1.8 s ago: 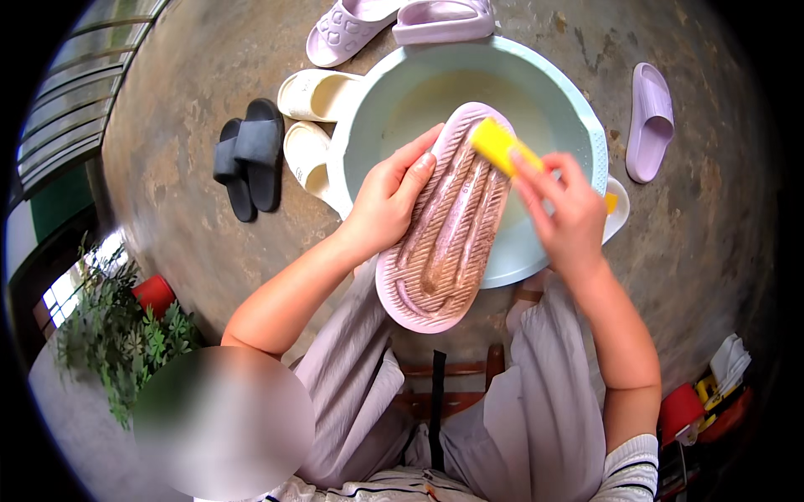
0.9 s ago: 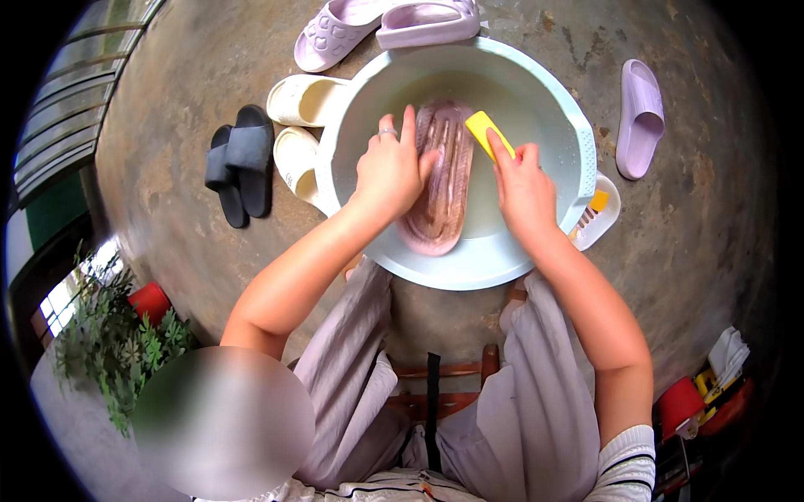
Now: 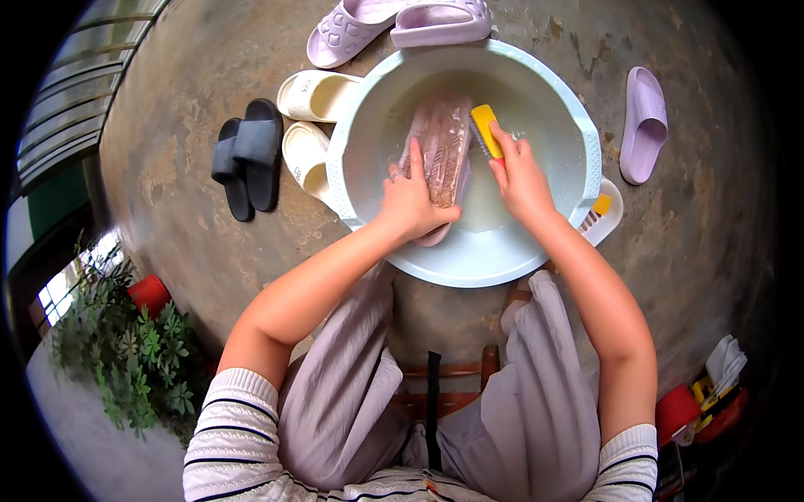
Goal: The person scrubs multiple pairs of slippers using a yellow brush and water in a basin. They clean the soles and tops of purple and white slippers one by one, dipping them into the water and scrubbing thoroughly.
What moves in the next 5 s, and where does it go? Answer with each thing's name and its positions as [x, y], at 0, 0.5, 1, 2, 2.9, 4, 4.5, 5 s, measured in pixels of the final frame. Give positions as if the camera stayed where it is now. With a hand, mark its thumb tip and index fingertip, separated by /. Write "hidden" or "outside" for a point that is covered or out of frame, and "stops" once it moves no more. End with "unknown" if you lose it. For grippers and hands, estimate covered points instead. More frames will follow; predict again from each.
yellow scrub brush: [486, 131] [516, 133] [492, 145] [624, 107] [647, 85] [573, 247] [512, 143] [460, 176]
purple slipper with ribbed strap: [437, 163] [456, 156] [468, 157] [519, 132] [559, 43] [548, 43] stops
purple slipper with ribbed strap: [643, 124] [643, 124] [643, 124] [643, 124] [643, 124] [540, 135] [444, 196] [434, 171]
left hand: [454, 216]/[409, 145] [444, 225]/[413, 131] [438, 222]/[420, 132] [452, 114]/[527, 141] [554, 62]/[552, 86] [480, 193]/[477, 104] [415, 227]/[419, 181] [423, 192]/[393, 151]
right hand: [493, 162]/[493, 126] [517, 165]/[515, 131] [495, 184]/[490, 149] [580, 145]/[584, 107] [621, 90]/[639, 90] [578, 182]/[562, 172] [510, 164]/[518, 133] [485, 205]/[470, 168]

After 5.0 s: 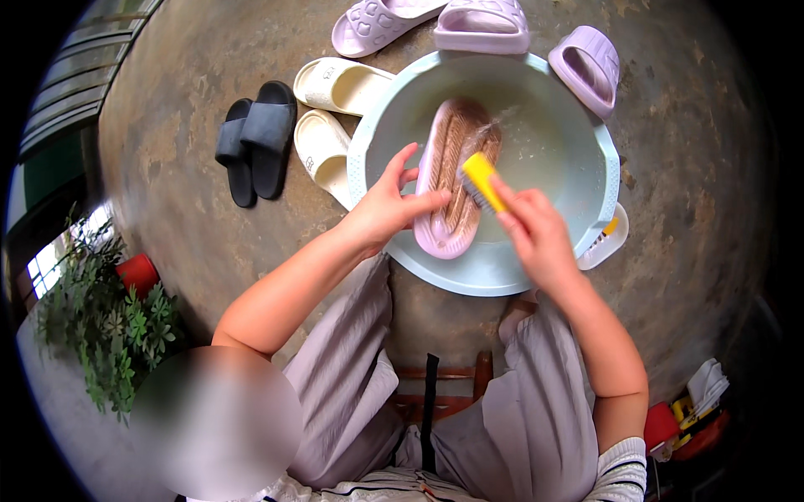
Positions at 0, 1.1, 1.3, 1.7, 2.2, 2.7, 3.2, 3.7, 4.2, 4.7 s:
yellow scrub brush: [484, 184] [446, 206] [496, 157] [454, 206] [459, 189] [489, 166] [493, 147] [459, 173] [538, 179] [535, 184]
purple slipper with ribbed strap: [456, 176] [460, 163] [470, 172] [477, 167] [476, 157] [481, 167] [488, 160] [479, 159] [470, 178] [483, 182]
left hand: [446, 197]/[415, 150] [439, 228]/[426, 139] [452, 236]/[433, 145] [449, 228]/[436, 150] [449, 215]/[435, 139] [450, 224]/[441, 145] [458, 216]/[440, 145] [452, 217]/[434, 148] [447, 212]/[422, 159] [457, 229]/[434, 185]
right hand: [504, 216]/[495, 179] [466, 237]/[455, 203] [500, 188]/[499, 160] [468, 238]/[460, 214] [476, 217]/[473, 191] [494, 196]/[493, 170] [496, 170]/[497, 148] [475, 200]/[472, 177] [509, 198]/[541, 178] [497, 204]/[509, 190]

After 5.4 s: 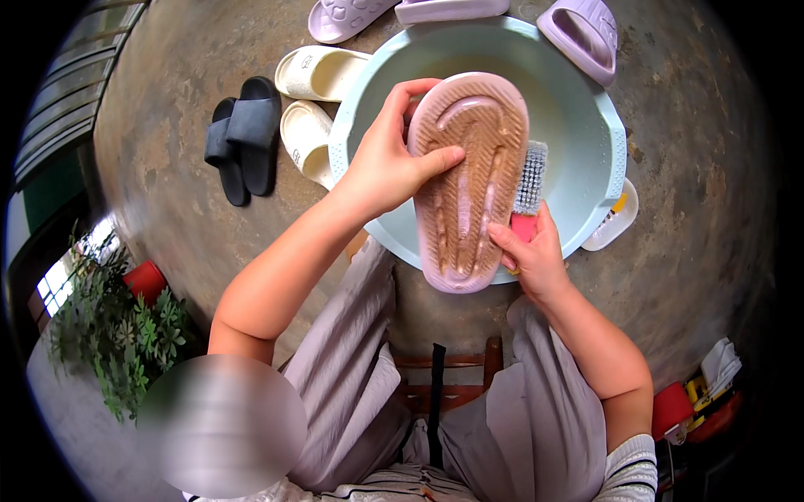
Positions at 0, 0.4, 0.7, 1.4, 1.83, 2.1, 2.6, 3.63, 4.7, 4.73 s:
yellow scrub brush: [530, 191] [534, 189] [518, 146] [518, 113] [458, 131] [485, 121] [478, 131] [435, 186] [512, 111] [512, 117]
purple slipper with ribbed strap: [467, 179] [471, 175] [449, 159] [440, 169] [466, 167] [467, 157] [467, 153] [449, 136] [439, 160] [435, 160]
left hand: [465, 153]/[441, 90] [465, 151]/[442, 80] [431, 140]/[415, 100] [395, 165]/[386, 134] [417, 184]/[413, 145] [417, 183]/[411, 141] [416, 179]/[410, 137] [406, 186]/[395, 146] [392, 210]/[385, 165] [392, 210]/[384, 164]
right hand: [492, 223]/[504, 191] [492, 222]/[505, 188] [498, 199]/[499, 148] [521, 125]/[516, 103] [458, 174]/[450, 139] [491, 152]/[489, 120] [480, 160]/[479, 128] [466, 204]/[457, 166] [509, 145]/[507, 116] [508, 152]/[505, 123]

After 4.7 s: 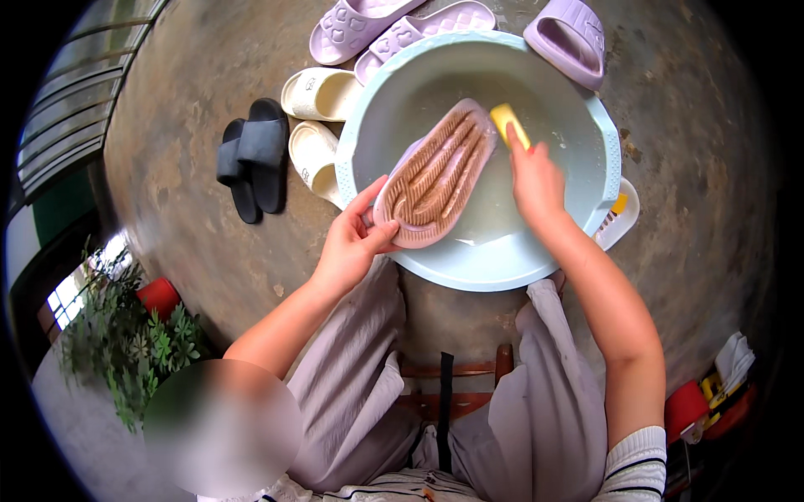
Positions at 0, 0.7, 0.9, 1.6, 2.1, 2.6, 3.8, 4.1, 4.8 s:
yellow scrub brush: [509, 127] [418, 193] [425, 179] [511, 123] [448, 191] [451, 189] [590, 136] [643, 141] [686, 126]
purple slipper with ribbed strap: [436, 173] [457, 156] [460, 158] [435, 175] [441, 164] [437, 162] [523, 231] [569, 269] [630, 121]
purple quilted slipper with embossed strap: [418, 33] [418, 33] [418, 33] [418, 33] [418, 33] [418, 33] [418, 33] [431, 24] outside
left hand: [396, 224]/[387, 180] [421, 206]/[413, 162] [425, 206]/[419, 162] [387, 219]/[381, 183] [417, 207]/[396, 160] [407, 215]/[392, 160] [389, 49]/[407, 20] [405, 44]/[418, 33] outside
right hand: [507, 161]/[502, 133] [446, 224]/[429, 186] [457, 212]/[440, 175] [513, 156]/[506, 125] [468, 223]/[461, 186] [476, 219]/[469, 184] [568, 172]/[560, 168] [631, 189]/[619, 169] [665, 121]/[667, 121]

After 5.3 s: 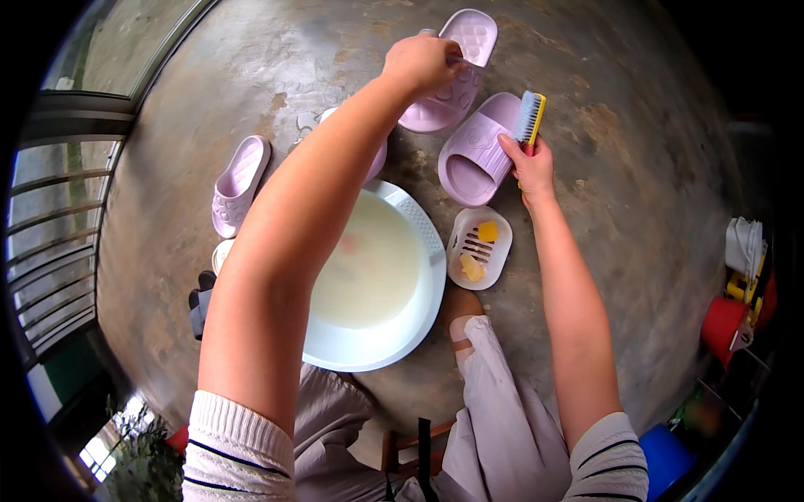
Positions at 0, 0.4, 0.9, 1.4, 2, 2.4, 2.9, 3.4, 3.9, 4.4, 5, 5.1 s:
yellow scrub brush: [530, 122] [520, 125] [524, 125] [478, 160] [361, 236] [374, 214] [373, 223] [310, 286] [324, 253] [372, 205] [338, 255] [357, 231]
purple slipper with ribbed strap: [481, 149] [483, 152] [496, 143] [485, 145] stops
purple quilted slipper with embossed strap: [450, 73] [434, 123] stops
purple quilted slipper with embossed strap: [240, 184] [240, 184] [240, 184] [240, 186] [327, 312] [339, 279] [339, 274] [310, 277] [318, 271] [290, 272] [302, 263] [301, 267]
left hand: [459, 74]/[452, 62] [446, 115]/[443, 106] [420, 103]/[423, 79] [234, 218]/[231, 201] [290, 322]/[321, 310] [338, 298]/[308, 269] [340, 319]/[311, 285] [320, 327]/[279, 286] [327, 323]/[288, 286] [303, 331]/[294, 300] [301, 319]/[311, 285] [300, 315]/[302, 281]
right hand: [499, 137]/[508, 132] [497, 138]/[504, 133] [514, 140]/[524, 132] [449, 181]/[457, 165] [369, 263]/[376, 239] [388, 235]/[377, 205] [385, 246]/[371, 217] [332, 303]/[313, 281] [340, 276]/[324, 260] [380, 232]/[367, 204] [362, 277]/[342, 255] [373, 250]/[358, 228]

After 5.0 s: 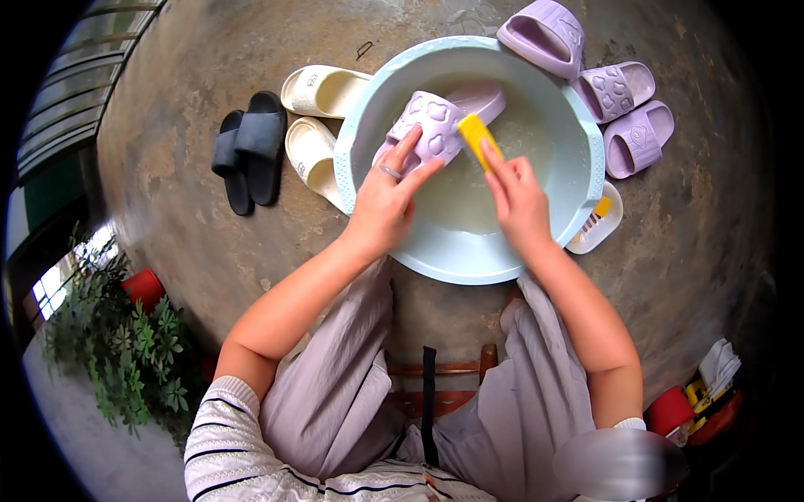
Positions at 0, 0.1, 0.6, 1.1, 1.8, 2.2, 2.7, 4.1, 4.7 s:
yellow scrub brush: [479, 142] [505, 130] [509, 150] [589, 246] [578, 229] [512, 178] [438, 168] [424, 177] [419, 176]
purple quilted slipper with embossed strap: [437, 128] [432, 131] [441, 144] [465, 156] [479, 168] [474, 161] [444, 156] [437, 141] [443, 144]
left hand: [391, 190]/[440, 157] [393, 185]/[432, 147] [406, 188]/[396, 145] [420, 188]/[413, 148] [426, 197]/[419, 168] [438, 227]/[422, 148] [417, 215]/[392, 154] [417, 195]/[387, 138] [420, 199]/[388, 143]
right hand: [490, 178]/[486, 144] [510, 158]/[508, 128] [518, 188]/[515, 156] [590, 269]/[596, 248] [581, 251]/[585, 231] [525, 222]/[526, 187] [456, 206]/[447, 177] [446, 209]/[440, 178] [441, 205]/[435, 173]

